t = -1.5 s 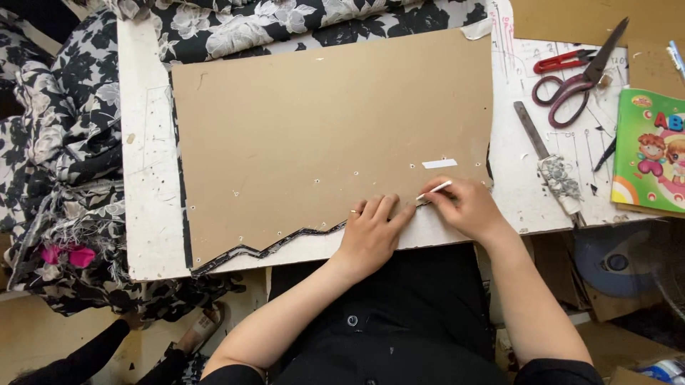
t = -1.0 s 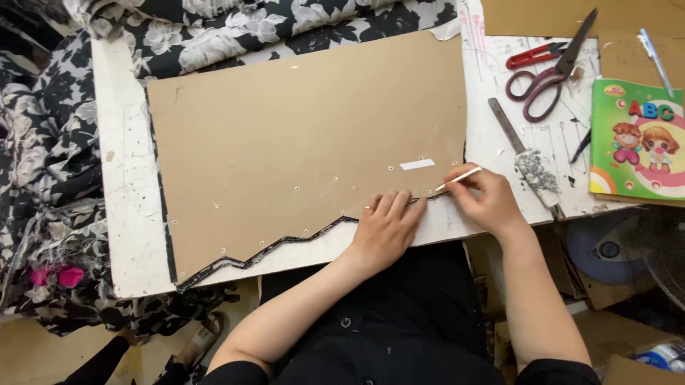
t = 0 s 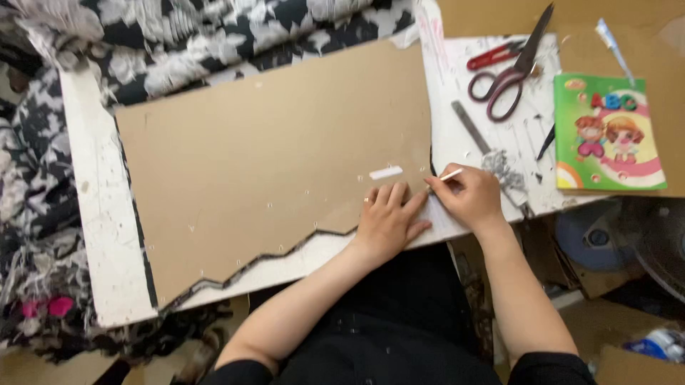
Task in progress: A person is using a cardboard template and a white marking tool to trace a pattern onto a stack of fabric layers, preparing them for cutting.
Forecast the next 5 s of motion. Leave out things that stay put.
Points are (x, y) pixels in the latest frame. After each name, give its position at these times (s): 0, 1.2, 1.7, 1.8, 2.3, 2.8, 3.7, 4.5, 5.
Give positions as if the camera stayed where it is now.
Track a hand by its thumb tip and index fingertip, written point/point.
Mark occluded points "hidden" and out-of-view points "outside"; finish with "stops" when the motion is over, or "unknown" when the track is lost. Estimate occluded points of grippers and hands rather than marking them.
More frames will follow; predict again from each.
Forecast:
brown cardboard template: (278, 163) (495, 19) (551, 25) (540, 16) outside (290, 104) (277, 127) stops
white marking stick: (447, 176) (608, 107) hidden hidden hidden (461, 119) (376, 186) (261, 226) (278, 254)
knife with cloth-wrapped handle: (490, 156) (490, 156) (490, 156) (490, 156) (490, 156) (490, 156) (490, 156) (496, 151) (415, 156)
black and white floral fabric layer: hidden (252, 176) (218, 147) (218, 120) (193, 2) outside stops
left hand: (429, 225)/(422, 194) (259, 251)/(246, 237) (222, 207)/(221, 219) (207, 157)/(203, 181) (238, 76)/(221, 45) (45, 230)/(103, 183) (294, 174)/(213, 143) (246, 218)/(265, 209) (277, 251)/(282, 227)
right hand: (429, 178)/(437, 183) (587, 78)/(610, 64) (645, 129)/(620, 115) unknown

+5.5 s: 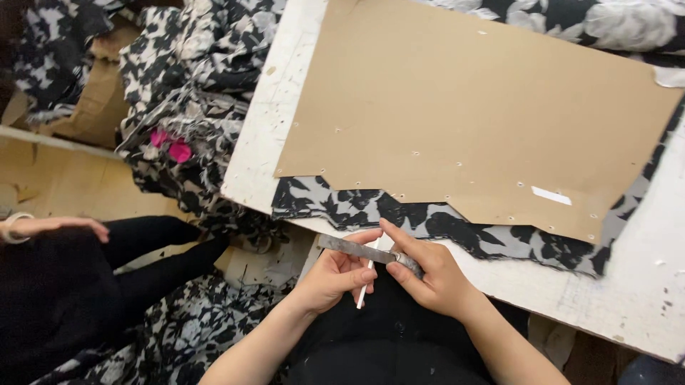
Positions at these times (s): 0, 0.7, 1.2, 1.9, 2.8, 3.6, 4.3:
white marking stick: (367, 278) (317, 287) (305, 294) (304, 292) (306, 291) (304, 290) (302, 279)
knife with cloth-wrapped handle: (385, 258) (313, 271) (297, 263) (299, 272) (302, 263) (300, 263) (470, 207)
left hand: (373, 274)/(378, 232) (320, 289)/(322, 249) (309, 293)/(310, 258) (306, 290)/(308, 255) (304, 291)/(310, 257) (299, 288)/(308, 250) (303, 286)/(302, 287)
right hand: (392, 265)/(385, 223) (333, 273)/(317, 242) (317, 269)/(301, 249) (316, 274)/(300, 249) (317, 271)/(301, 247) (315, 272)/(299, 239) (464, 231)/(466, 223)

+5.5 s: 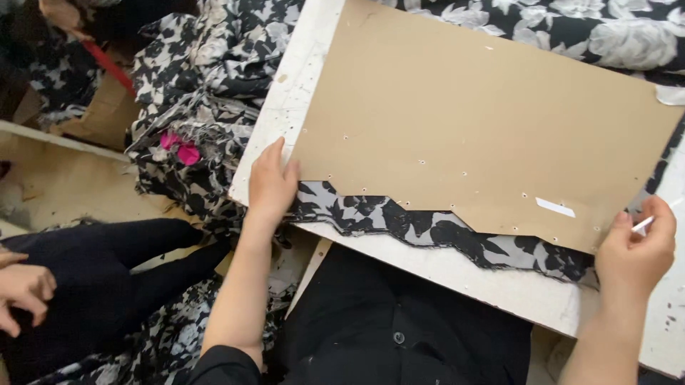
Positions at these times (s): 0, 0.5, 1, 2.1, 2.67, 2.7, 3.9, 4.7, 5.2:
brown cardboard template: (471, 128) (475, 133) (472, 175) (459, 157) (459, 158) stops
white marking stick: (642, 225) hidden hidden (642, 261) (640, 260) (640, 259) (634, 288) (595, 244) (546, 231)
left hand: (303, 162)/(291, 138) (294, 173)/(291, 165) (295, 199)/(292, 190) (300, 204)/(290, 187) (301, 204)/(290, 187) (301, 204)/(289, 187) (562, 325)/(584, 282) (537, 291)/(537, 246) (514, 273)/(511, 235)
right hand: (630, 219)/(640, 204) (649, 217)/(642, 200) unknown

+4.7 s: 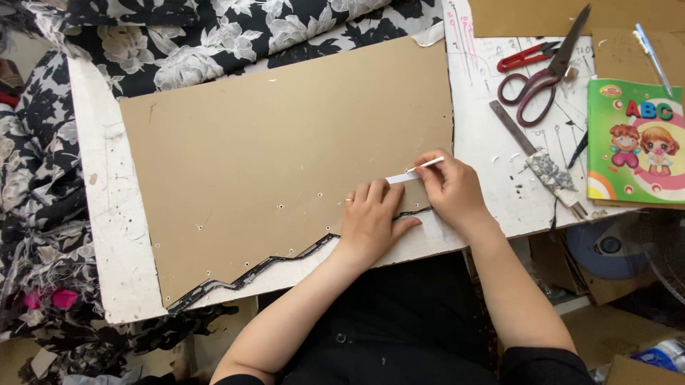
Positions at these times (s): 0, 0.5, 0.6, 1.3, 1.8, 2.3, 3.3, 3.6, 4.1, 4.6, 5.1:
white marking stick: (427, 165) (392, 175) (388, 177) (324, 188) (289, 198) (205, 209) (153, 234) (166, 278) (207, 251) (227, 240) (253, 246)
left hand: (417, 226)/(399, 189) (390, 223)/(373, 193) (391, 223)/(375, 191) (327, 224)/(320, 207) (284, 231)/(284, 216) (210, 252)/(206, 236) (229, 298)/(194, 284) (239, 300)/(205, 289) (246, 302)/(211, 276) (250, 295)/(220, 277) (272, 288)/(248, 267)
right hand: (417, 167)/(418, 167) (386, 180)/(385, 178) (384, 180)/(383, 178) (318, 196)/(321, 194) (286, 203)/(282, 202) (205, 217)/(198, 212) (145, 251)/(157, 248) (166, 289)/(161, 288) (207, 261)/(199, 257) (223, 254)/(220, 254) (247, 254)/(254, 254)

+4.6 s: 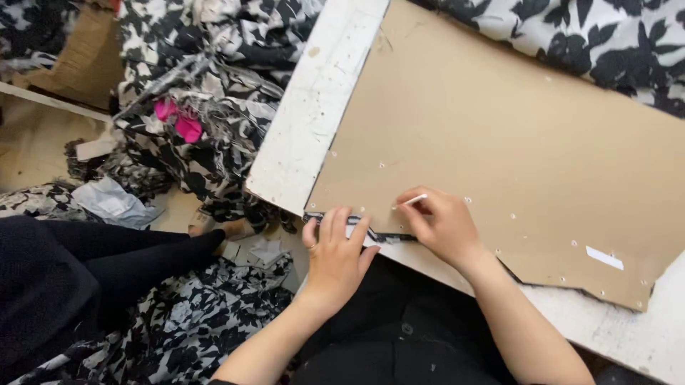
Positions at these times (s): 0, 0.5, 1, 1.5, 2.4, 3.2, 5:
brown cardboard template: (508, 166) (508, 166) (508, 166) (508, 166) (508, 166) (508, 166) (654, 141)
white marking stick: (410, 201) (427, 222) (470, 243) (529, 259) (591, 286) (623, 299) hidden
left hand: (375, 254)/(368, 224) (400, 263)/(400, 233) (441, 291)/(448, 252) (462, 300)/(470, 259) (527, 333)/(549, 286) (569, 345)/(593, 298) (436, 221)/(436, 207)
right hand: (397, 210)/(394, 208) (416, 225)/(421, 229) (463, 244)/(461, 240) (519, 259)/(518, 251) (581, 283)/(579, 278) (611, 293)/(615, 291) outside

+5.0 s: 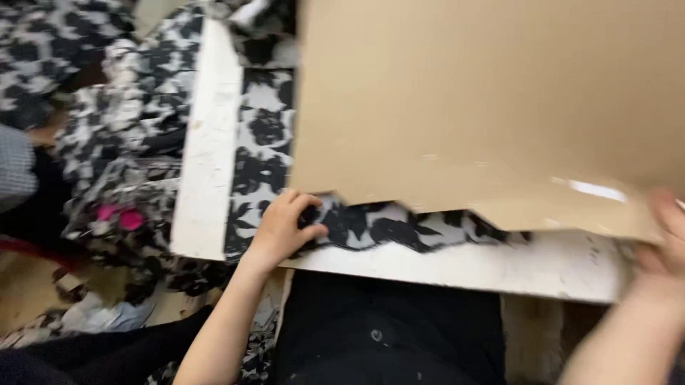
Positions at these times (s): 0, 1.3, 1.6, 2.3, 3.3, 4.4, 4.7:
brown cardboard template: (498, 96) hidden (445, 99) (391, 149) (377, 152) (375, 164) (375, 164)
white marking stick: hidden hidden hidden hidden (546, 202) (561, 219) (554, 213)
black and white floral fabric layer: (369, 225) (337, 40) (369, 34) stops
left hand: (327, 221)/(324, 210) (317, 84)/(317, 69) (229, 152)/(259, 134) (242, 227)/(233, 217) (239, 234)/(237, 213) (451, 258)/(463, 231) (503, 267)/(510, 228)

